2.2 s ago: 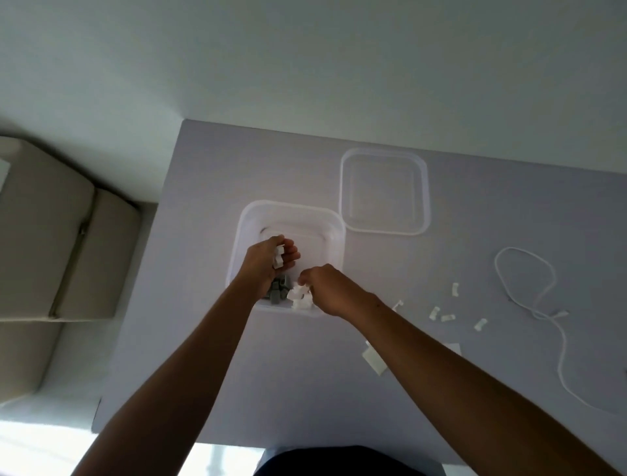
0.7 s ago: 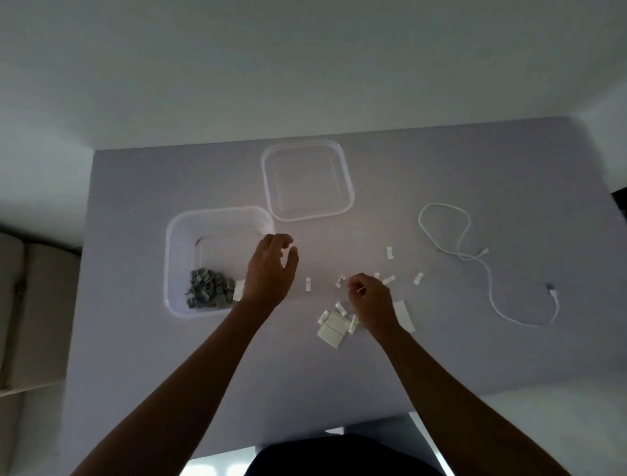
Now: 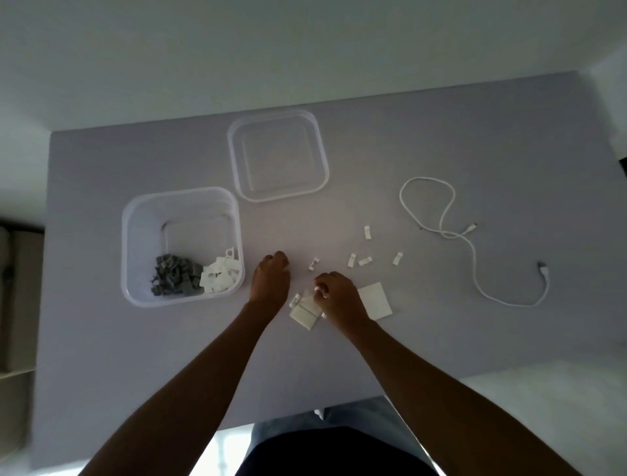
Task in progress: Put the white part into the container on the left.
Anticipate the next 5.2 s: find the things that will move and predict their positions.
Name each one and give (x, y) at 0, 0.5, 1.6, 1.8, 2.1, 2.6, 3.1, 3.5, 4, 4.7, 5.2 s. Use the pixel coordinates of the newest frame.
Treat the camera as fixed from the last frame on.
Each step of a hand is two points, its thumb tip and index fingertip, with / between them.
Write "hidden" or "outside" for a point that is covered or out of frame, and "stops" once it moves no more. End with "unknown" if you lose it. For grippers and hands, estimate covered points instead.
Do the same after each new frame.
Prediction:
small white clip: (398, 258) (398, 258) (398, 258) (398, 258) (398, 258) (398, 258) (398, 258) (397, 257) (389, 257) (383, 249) hidden
small white clip: hidden (346, 308) (356, 308) (362, 314) hidden hidden hidden hidden hidden hidden hidden
small white clip: (328, 293) (328, 293) (328, 293) (328, 293) (332, 294) (344, 286) hidden hidden hidden hidden hidden
left hand: (283, 270)/(283, 267) (296, 277)/(298, 283) (297, 296)/(296, 292) (297, 291)/(292, 291) (296, 294)/(300, 291) (309, 291)/(308, 307) (333, 303)/(322, 300) (343, 282)/(344, 291) (341, 250)/(350, 260) (328, 257)/(310, 254) (326, 256)/(321, 265)
right hand: (322, 290)/(320, 287) (355, 289)/(353, 299) (355, 305)/(359, 310) (356, 307)/(354, 313) (335, 301)/(337, 294) (347, 290)/(349, 288) (404, 268)/(398, 287) (401, 259)/(402, 258) (393, 263)/(392, 258) (384, 250)/(386, 250) (394, 236)/(394, 253)

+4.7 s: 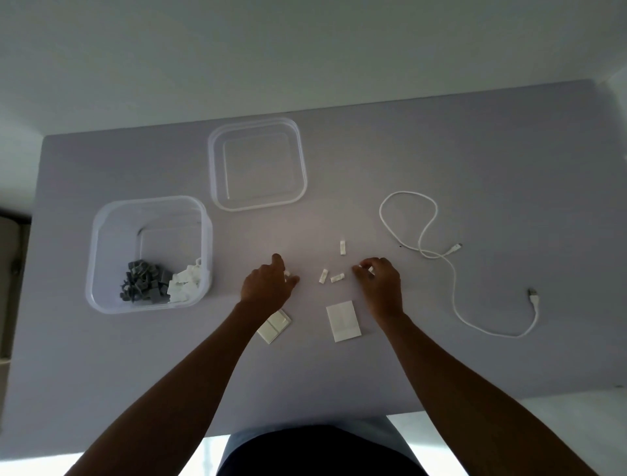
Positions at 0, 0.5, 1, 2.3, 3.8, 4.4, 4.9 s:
small white clip: (287, 275) (289, 275) (302, 268) hidden hidden hidden hidden
small white clip: (323, 276) (323, 276) (323, 276) (320, 268) (282, 250) hidden hidden
left hand: (296, 272)/(279, 267) (295, 270)/(290, 279) (307, 258)/(307, 266) (319, 268)/(310, 266) (295, 230)/(286, 250) (217, 238)/(206, 258) (234, 253)/(218, 269)
right hand: (357, 267)/(360, 268) (365, 254)/(362, 272) (336, 284)/(341, 283) (341, 284)/(346, 291) (339, 248)/(346, 244) (340, 254)/(337, 260) (285, 345)/(297, 316)

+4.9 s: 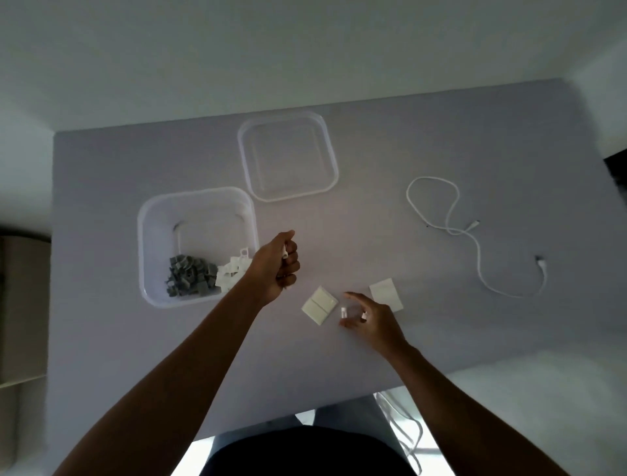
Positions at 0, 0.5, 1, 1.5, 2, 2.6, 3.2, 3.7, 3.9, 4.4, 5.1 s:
cream grooved plate: (319, 305) (319, 305) (319, 305) (319, 305) (319, 305) (319, 305) (319, 305) (319, 305) (322, 308) (323, 305) (312, 273)
white rectangular plate: (386, 295) (386, 295) (386, 295) (386, 295) (386, 295) (386, 295) (386, 295) (386, 295) (384, 291) (379, 293) (351, 269)
small white clip: (344, 313) (342, 309) (345, 296) (265, 233) (214, 231) (187, 230) hidden hidden hidden hidden hidden
left hand: (296, 237)/(287, 252) (289, 243)/(279, 259) (271, 239)/(259, 256) (201, 213)/(196, 228) (171, 203)/(175, 218) (137, 201)/(167, 210) (150, 203)/(171, 208) (315, 299)/(319, 277) (314, 324)/(325, 289) (316, 320)/(327, 281) (310, 270)/(307, 273)
right hand: (339, 323)/(344, 296) (340, 317)/(344, 296) (349, 298)/(350, 303) (273, 233)/(265, 238) (217, 217)/(206, 222) (187, 214)/(177, 218) (203, 213)/(203, 210) (358, 272)/(365, 263) (373, 305)/(394, 289) (373, 311)/(392, 293) (355, 274)/(351, 277)

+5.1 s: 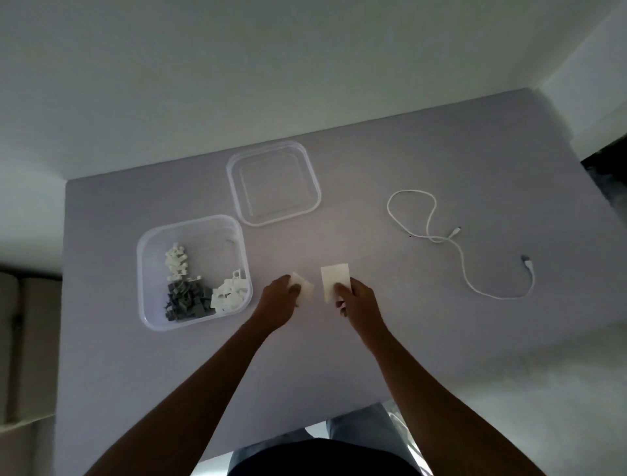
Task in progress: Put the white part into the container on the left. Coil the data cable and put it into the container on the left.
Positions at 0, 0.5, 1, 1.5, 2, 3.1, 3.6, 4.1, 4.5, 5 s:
white data cable: (447, 239) (447, 239) (447, 239) (447, 239) (447, 239) (438, 244) (442, 242) (384, 142) (297, 184) (213, 150)
cream grooved plate: (300, 289) (221, 261) (199, 260) (202, 254) hidden (203, 263) stops
white rectangular plate: (336, 282) (260, 248) (231, 250) stops
left hand: (296, 286)/(295, 289) (208, 262)/(212, 260) (189, 263)/(184, 256) (202, 261)/(194, 253) (217, 257)/(202, 240) (462, 278)/(464, 261) (451, 237)/(455, 241) (387, 180)/(369, 213) (308, 204)/(289, 231) (68, 126)/(90, 158)
right hand: (338, 286)/(335, 290) (249, 257)/(252, 255) (227, 252)/(226, 253) (229, 256)/(235, 246) (243, 245)/(240, 234) (502, 305)/(497, 303) (493, 253)/(488, 267) (553, 69)/(532, 109) (251, 96)/(270, 168) (81, 113)/(136, 202)

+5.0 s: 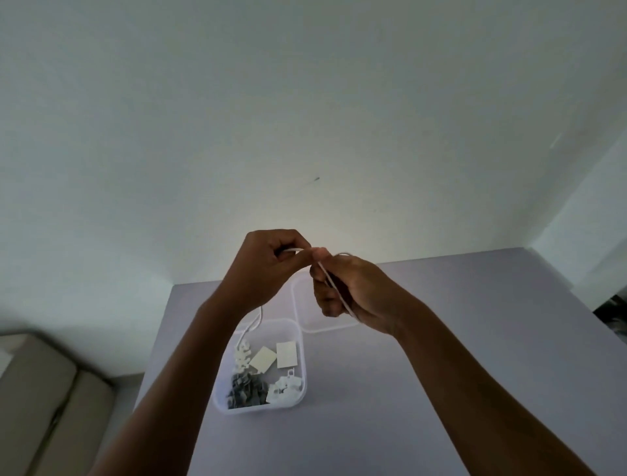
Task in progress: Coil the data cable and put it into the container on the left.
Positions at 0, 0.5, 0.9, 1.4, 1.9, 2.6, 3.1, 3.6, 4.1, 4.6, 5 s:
white data cable: (323, 267) (310, 253) (323, 237) (295, 263) (316, 261) (342, 252) (324, 278) (319, 265) (328, 264) (317, 258) (316, 258)
left hand: (322, 250)/(312, 261) (301, 227)/(293, 235) (308, 256)/(290, 286) (275, 239)/(268, 266) (294, 274)/(283, 294) (315, 287)/(302, 312) (267, 231)/(266, 239) (301, 247)/(300, 248) (314, 248)/(316, 256) (292, 224)/(297, 238) (293, 238)/(303, 236)
right hand: (319, 247)/(325, 279) (329, 239)/(311, 263) (373, 183)/(367, 205) (297, 241)/(304, 287) (298, 242)/(309, 276) (359, 204)/(339, 233) (317, 268)/(330, 297) (318, 258)/(324, 281) (325, 272)/(339, 282) (322, 245)/(321, 248) (321, 238)/(315, 249)

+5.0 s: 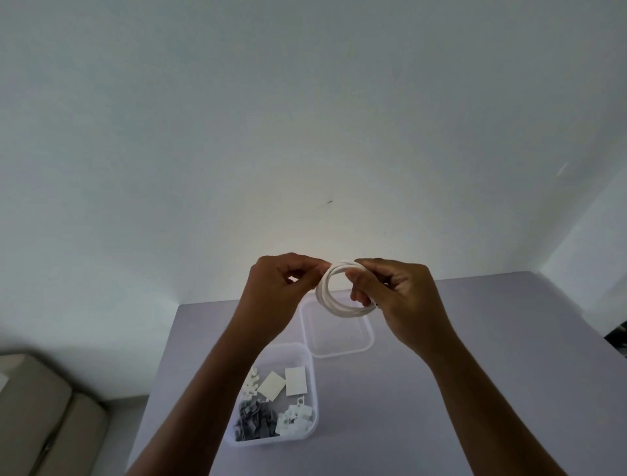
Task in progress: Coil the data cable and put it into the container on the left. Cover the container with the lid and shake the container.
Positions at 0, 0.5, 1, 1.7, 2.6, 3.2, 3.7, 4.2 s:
clear plastic lid: (337, 326) (337, 326) (337, 326) (337, 326) (332, 320) (322, 297) (288, 323) (269, 379)
white data cable: (347, 290) (349, 284) (323, 310) (276, 385) (278, 392) stops
left hand: (322, 268)/(331, 266) (332, 280)/(340, 287) (325, 308)/(307, 309) (269, 378)/(267, 379) (271, 380)/(265, 373) (271, 356)/(259, 346) (244, 319)/(246, 324) (235, 378)/(227, 396)
right hand: (353, 270)/(347, 280) (353, 266)/(346, 272) (327, 291)/(321, 291) (288, 381)/(290, 382) (341, 363)/(331, 354) (333, 313)/(335, 313) (331, 309)/(326, 309) (302, 358)/(310, 371)

